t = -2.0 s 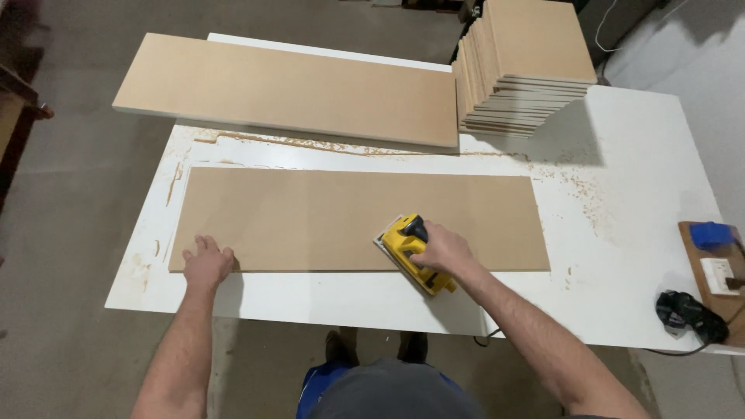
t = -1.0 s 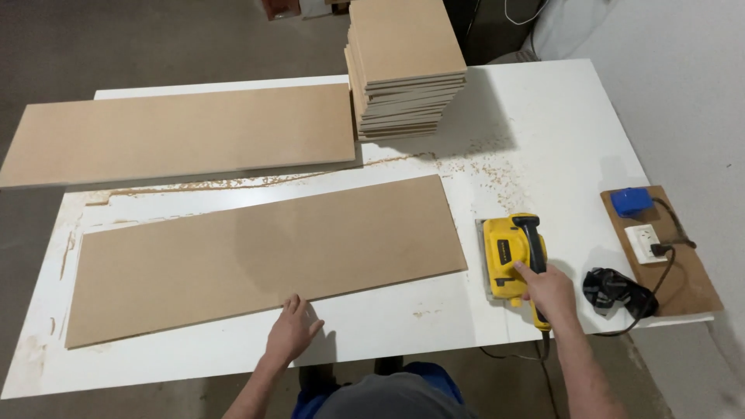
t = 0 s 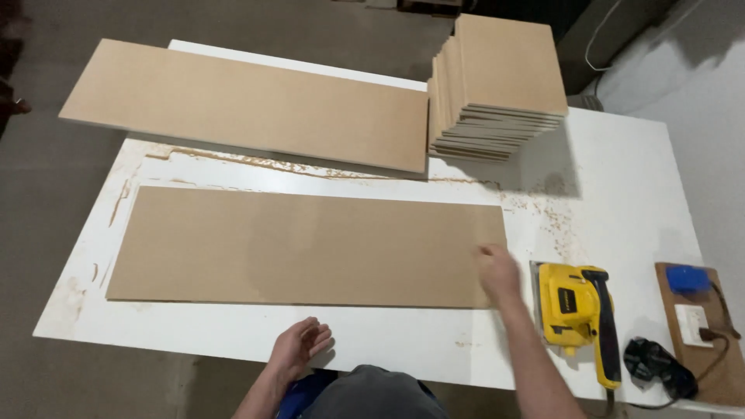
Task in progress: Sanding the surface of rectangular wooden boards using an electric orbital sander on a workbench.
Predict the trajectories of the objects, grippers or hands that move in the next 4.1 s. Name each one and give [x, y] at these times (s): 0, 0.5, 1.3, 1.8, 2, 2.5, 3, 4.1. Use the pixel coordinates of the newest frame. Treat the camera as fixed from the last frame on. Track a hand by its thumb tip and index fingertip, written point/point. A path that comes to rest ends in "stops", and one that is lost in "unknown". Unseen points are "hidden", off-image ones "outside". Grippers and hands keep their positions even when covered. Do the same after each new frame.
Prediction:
long MDF board: [314, 247] [320, 256] [318, 268] [313, 300] [314, 303] [302, 322] [284, 254] [168, 163]
left hand: [318, 320]/[303, 334] [311, 301]/[311, 314] [311, 324]/[316, 331] [289, 352]/[299, 369] [295, 360]/[313, 368] [284, 363]/[293, 374] [262, 270]/[289, 269] [121, 287]/[94, 280]
right hand: [478, 252]/[478, 248] [336, 200]/[342, 203] [327, 208]/[336, 213] [313, 236]/[319, 242] [308, 243]/[313, 246] [311, 293]/[315, 274] [369, 266]/[369, 261] [446, 272]/[574, 210]

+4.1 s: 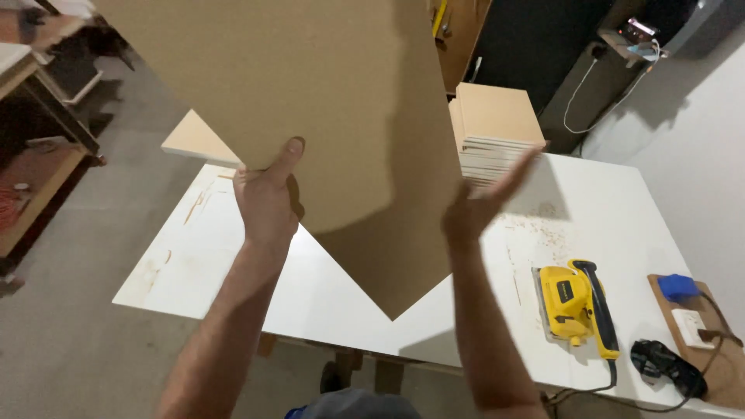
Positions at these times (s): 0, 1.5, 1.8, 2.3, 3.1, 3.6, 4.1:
long MDF board: [309, 111] outside outside hidden hidden hidden hidden
left hand: [301, 141]/[293, 133] outside outside unknown
right hand: [459, 187]/[533, 149] outside unknown

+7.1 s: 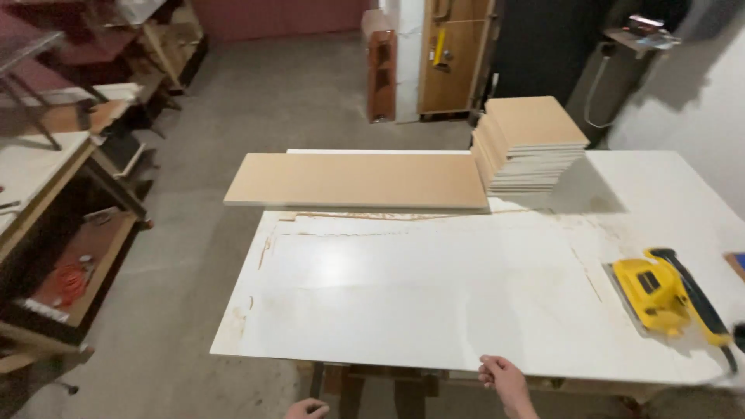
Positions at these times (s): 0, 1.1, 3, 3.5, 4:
long MDF board: [355, 178] [334, 163] [502, 329] [468, 388] [471, 328]
left hand: [327, 405]/[328, 407] [314, 213]/[318, 220] unknown
right hand: [485, 358]/[480, 363] [474, 208]/[481, 214] [654, 367]/[646, 385] unknown

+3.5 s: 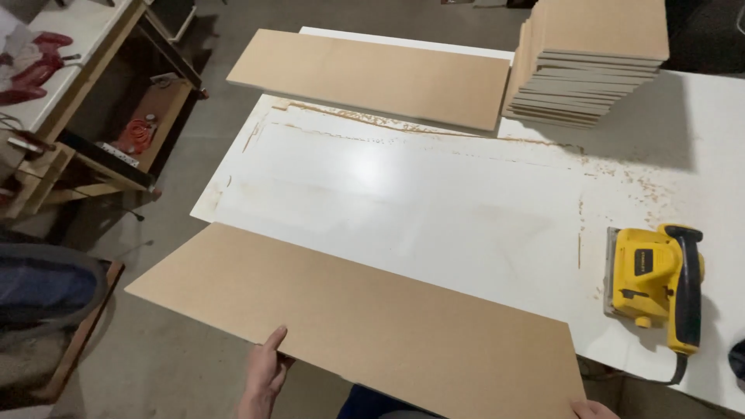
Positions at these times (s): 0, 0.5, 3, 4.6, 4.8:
long MDF board: [367, 324] [372, 273] [316, 243] [363, 278] [369, 243]
left hand: [285, 327]/[291, 336] [304, 272]/[303, 289] [269, 244]/[260, 258] [323, 269]/[322, 289] [319, 252]/[318, 263]

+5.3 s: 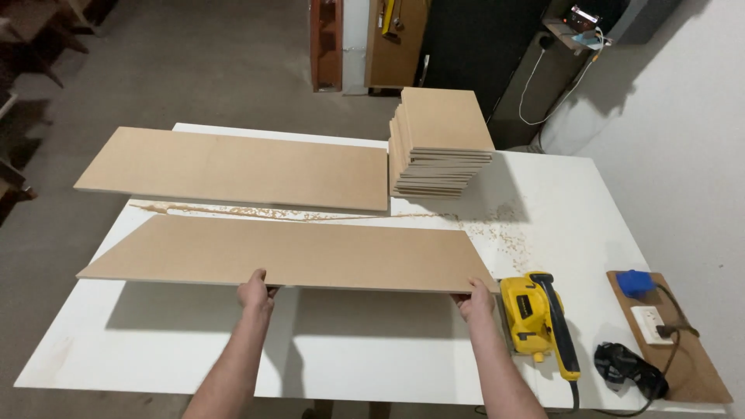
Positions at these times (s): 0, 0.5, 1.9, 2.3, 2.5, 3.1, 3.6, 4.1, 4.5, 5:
yellow electric sander: [532, 315] [532, 315] [532, 315] [537, 321] [536, 318] [459, 328] [444, 320] [440, 308] stops
long MDF board: [300, 253] [289, 314] [278, 324] [265, 326] [258, 321] stops
left hand: [265, 270]/[261, 279] [238, 341]/[241, 344] [285, 356]/[262, 335] [308, 363]/[277, 311] [310, 366]/[278, 314] [313, 367]/[277, 317] [302, 362]/[271, 320] stops
right hand: [469, 277]/[476, 288] [482, 351]/[487, 339] [516, 345]/[540, 340] [539, 331]/[552, 344] [538, 328]/[553, 345] [466, 332]/[489, 326] [433, 305]/[466, 294] [429, 289]/[461, 280] stops

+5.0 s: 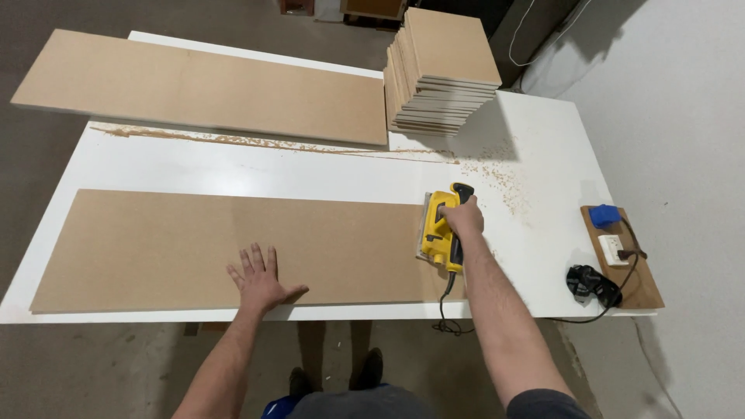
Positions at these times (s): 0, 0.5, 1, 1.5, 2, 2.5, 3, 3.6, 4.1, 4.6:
yellow electric sander: [445, 228] [449, 227] [447, 240] [453, 258] [451, 266] [445, 262] [423, 270] [403, 265] [398, 263] [408, 240]
right hand: [436, 212]/[462, 202] [442, 212]/[468, 202] [440, 231]/[466, 215] [446, 255]/[468, 234] [447, 266]/[464, 241] [435, 259]/[459, 239] [414, 268]/[432, 245] [394, 269]/[411, 243] [388, 266]/[405, 240] [392, 233]/[417, 218]

